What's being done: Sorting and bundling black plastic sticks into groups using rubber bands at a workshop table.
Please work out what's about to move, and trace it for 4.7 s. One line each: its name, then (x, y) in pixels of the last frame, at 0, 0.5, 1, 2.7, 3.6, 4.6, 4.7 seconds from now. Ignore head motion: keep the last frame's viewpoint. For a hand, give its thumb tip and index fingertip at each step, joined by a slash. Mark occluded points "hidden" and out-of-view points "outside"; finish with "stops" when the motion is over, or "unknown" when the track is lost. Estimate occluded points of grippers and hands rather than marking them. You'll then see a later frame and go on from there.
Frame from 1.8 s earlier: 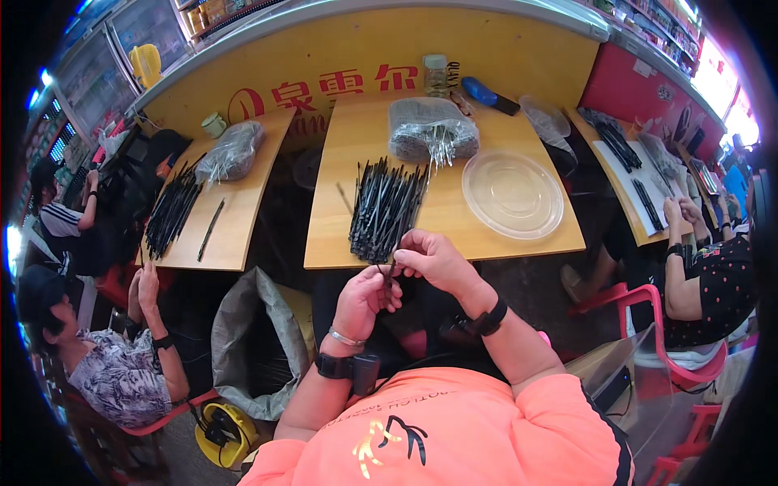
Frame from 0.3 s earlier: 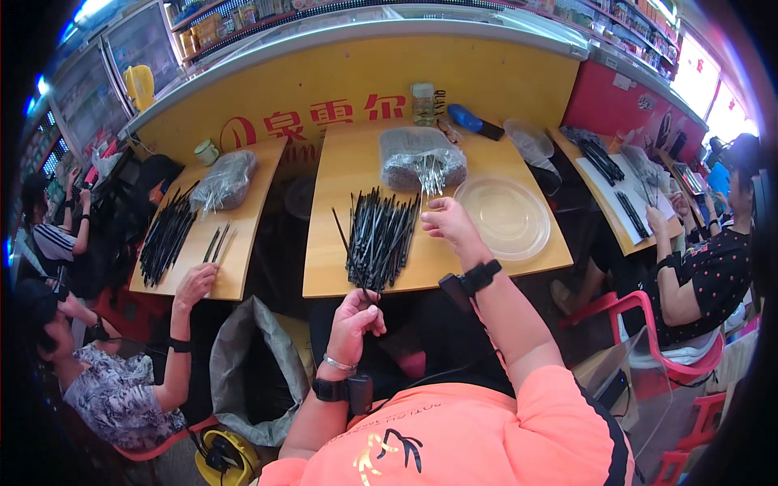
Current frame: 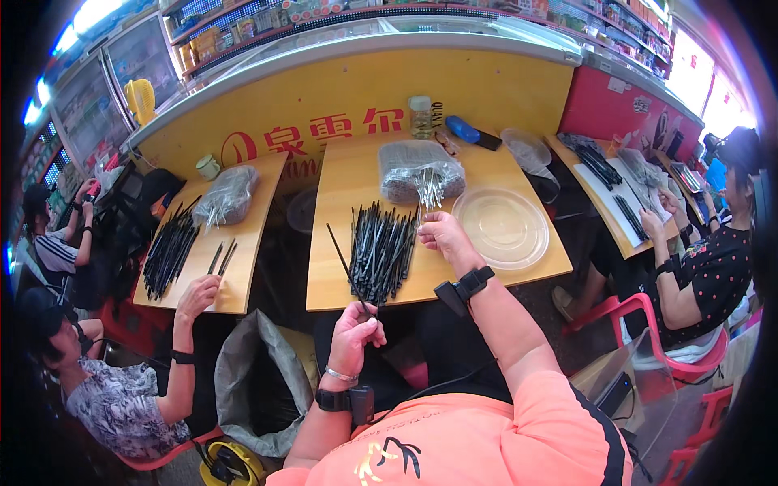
black hinged plastic stick: (356, 287) (359, 288) (359, 290) hidden (364, 291) (379, 306) (379, 306)
thin metal wire: hidden (429, 218) (427, 221) (422, 223) (424, 245) (409, 270) (405, 270)
right hand: (419, 227)/(423, 220) (430, 231)/(430, 233) (429, 235)/(430, 237) (422, 231)/(423, 232) (423, 263)/(419, 258) (403, 288)/(402, 288) (402, 291)/(401, 290)

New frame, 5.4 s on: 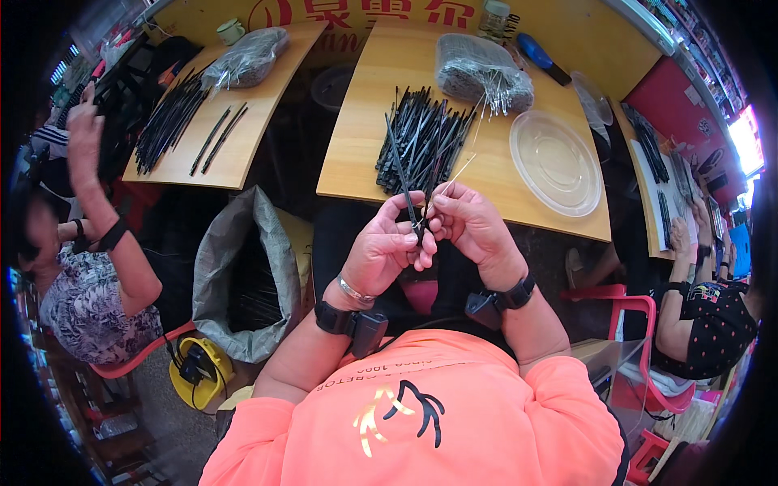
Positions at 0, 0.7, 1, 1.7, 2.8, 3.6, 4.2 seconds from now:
black hinged plastic stick: (410, 204) (411, 204) (436, 213) (444, 204) (434, 206) (428, 204) (425, 192)
thin metal wire: (447, 185) (445, 188) (442, 202) (452, 197) (438, 204) (439, 195) hidden
left hand: (413, 234)/(418, 197) (416, 238)/(422, 200) (415, 235)/(416, 219) (414, 225)/(417, 229) (417, 224)/(413, 232) (407, 224)/(407, 232) (413, 232)/(418, 229)
right hand: (442, 196)/(437, 195) (443, 196)/(441, 196) (441, 195)/(441, 191) (443, 211)/(437, 205) (425, 217)/(425, 215) (429, 203)/(424, 210) (431, 200)/(420, 194)

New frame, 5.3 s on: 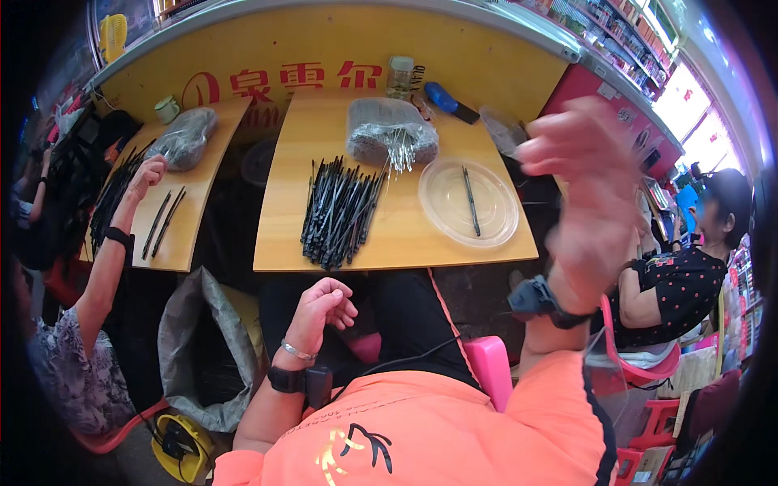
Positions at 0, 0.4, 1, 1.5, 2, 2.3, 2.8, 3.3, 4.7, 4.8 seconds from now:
black hinged plastic stick: hidden hidden hidden hidden hidden (369, 218) (348, 265) (325, 263) (338, 252) (338, 253)
left hand: (339, 292)/(348, 294) (333, 285)/(342, 287) (328, 296)/(339, 292) (334, 266)/(344, 266) (317, 275)/(327, 274) (320, 274)/(329, 274) (342, 284)/(346, 273) (339, 283)/(345, 273) (343, 290)/(345, 263) (344, 291)/(346, 263)
right hand: (548, 227)/(563, 116) (686, 251)/(699, 127) unknown

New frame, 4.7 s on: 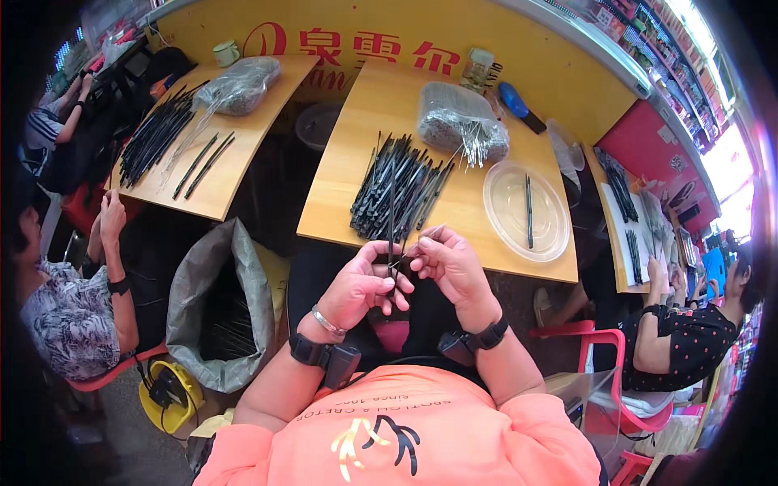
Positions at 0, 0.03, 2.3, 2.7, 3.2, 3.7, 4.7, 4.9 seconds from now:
black hinged plastic stick: (391, 237) (392, 238) (402, 255) (405, 255) (403, 259) stops
thin metal wire: (428, 234) (432, 231) (427, 250) (427, 249) (438, 244) (433, 246) (432, 245) (425, 253)
left hand: (390, 278)/(396, 250) (392, 279)/(398, 250) (398, 293)/(407, 257) (398, 294)/(407, 264) (398, 287)/(402, 265) (399, 295)/(407, 275) stops
right hand: (428, 240)/(425, 237) (425, 240)/(421, 237) (426, 255)/(425, 255) stops

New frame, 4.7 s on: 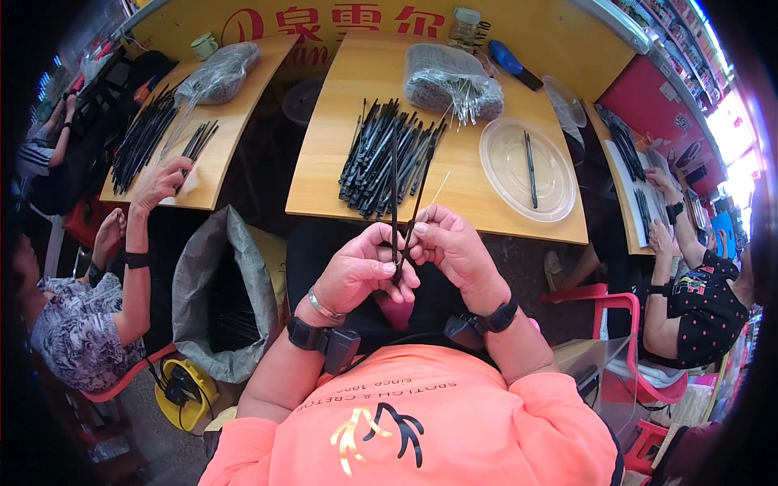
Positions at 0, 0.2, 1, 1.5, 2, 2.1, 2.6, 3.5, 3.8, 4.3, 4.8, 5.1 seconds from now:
black hinged plastic stick: (399, 233) (401, 232) (403, 237) (403, 237) (395, 230) (403, 235) (407, 230) (408, 227) (408, 225) (408, 223) (421, 217) (530, 164)
thin metal wire: (427, 210) (420, 220) (423, 222) (427, 215) (430, 214) (433, 212) (428, 214) (422, 225) (422, 226) (430, 220) hidden hidden
left hand: (393, 264)/(399, 241) (396, 263)/(402, 243) (400, 272)/(406, 247) (400, 270)/(402, 245) (396, 264)/(396, 242) (397, 266)/(397, 246) (397, 257)/(391, 252) (395, 250)/(396, 254) (397, 251)/(398, 255) (395, 248)/(400, 254) (412, 266)/(418, 271) (403, 259)/(410, 266)
right hand: (422, 223)/(419, 220) (423, 224)/(419, 219) (422, 226)/(419, 222) (424, 225)/(421, 221) (425, 220)/(423, 218) (426, 218)/(424, 217) (432, 225)/(423, 215) (413, 237)/(406, 235) (411, 238)/(407, 234) (409, 238)/(408, 238) (421, 222)/(414, 227) (530, 152)/(526, 156)

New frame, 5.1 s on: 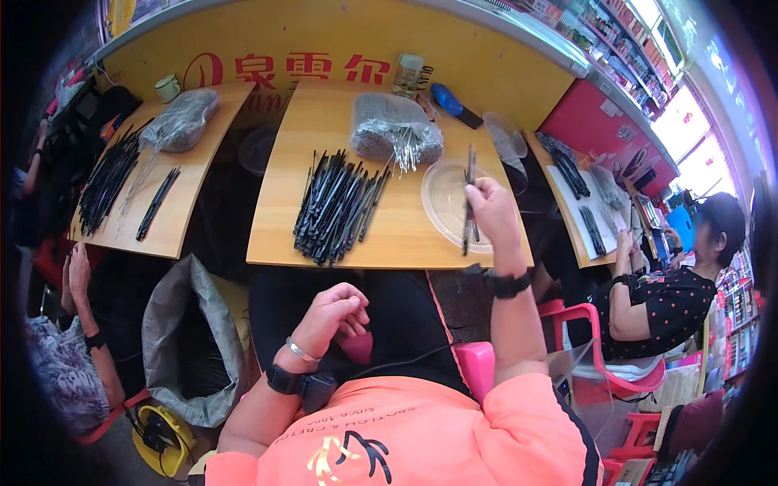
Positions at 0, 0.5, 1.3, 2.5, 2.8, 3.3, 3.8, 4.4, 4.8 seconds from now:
black hinged plastic stick: (469, 200) (464, 182) (470, 206) stops
black hinged plastic stick: hidden hidden (357, 247) (339, 264) (337, 260) (337, 261) (331, 259) (318, 249) (320, 251)
thin metal wire: hidden hidden hidden hidden (406, 162) (413, 193) (400, 178) (375, 216) (385, 231)
left hand: (356, 299)/(364, 305) (347, 289)/(355, 295) (342, 283)/(351, 286) (342, 291)/(344, 278) (342, 292)/(342, 276) (343, 294)/(342, 274) (340, 295)/(338, 275) (330, 293)/(327, 270) (332, 294)/(327, 271)
right hand: (468, 189)/(465, 194) (451, 204)/(450, 202) (359, 224)/(365, 211) (415, 180)/(418, 178) (398, 175)/(405, 171) (415, 206)/(414, 207) (398, 192)/(399, 192) (366, 243)/(365, 245) (372, 241)/(370, 243)

